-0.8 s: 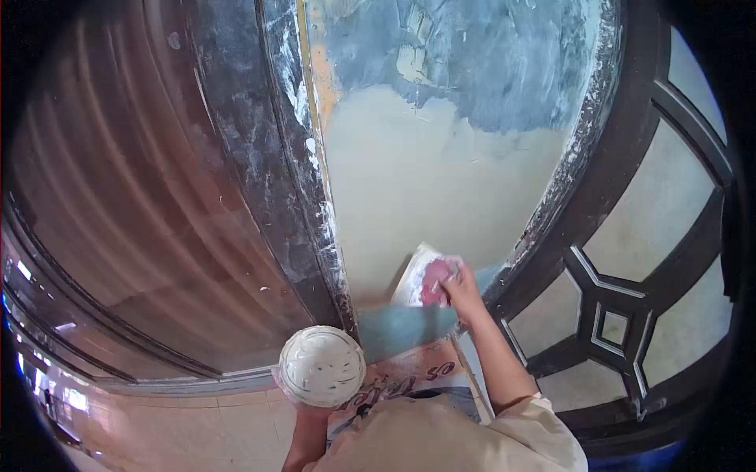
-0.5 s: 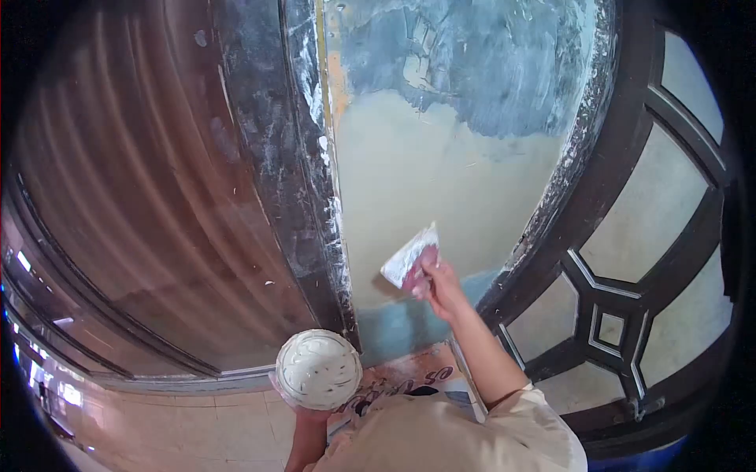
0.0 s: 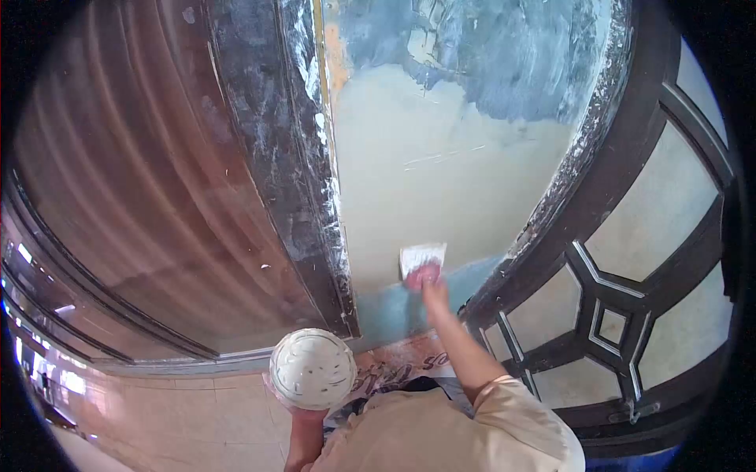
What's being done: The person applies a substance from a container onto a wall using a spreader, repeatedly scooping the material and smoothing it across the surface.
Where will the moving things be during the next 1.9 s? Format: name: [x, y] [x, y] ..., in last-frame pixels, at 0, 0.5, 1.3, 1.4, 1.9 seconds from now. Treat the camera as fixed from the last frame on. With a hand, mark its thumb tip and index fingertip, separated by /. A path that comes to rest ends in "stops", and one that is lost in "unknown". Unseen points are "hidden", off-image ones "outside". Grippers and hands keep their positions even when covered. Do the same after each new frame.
red putty spreader: [423, 265] [407, 222] [429, 309] [442, 297] [480, 277]
round tub of white putty: [312, 369] [332, 365] [357, 356] [376, 348] [448, 321]
left hand: [276, 383]/[287, 352] [286, 371]/[309, 341] [309, 362]/[339, 331] [325, 351]/[353, 321] [411, 319]/[429, 296]
right hand: [424, 275]/[423, 277] [417, 234]/[412, 235] [437, 313]/[436, 314] [450, 301]/[450, 302] [490, 280]/[487, 279]

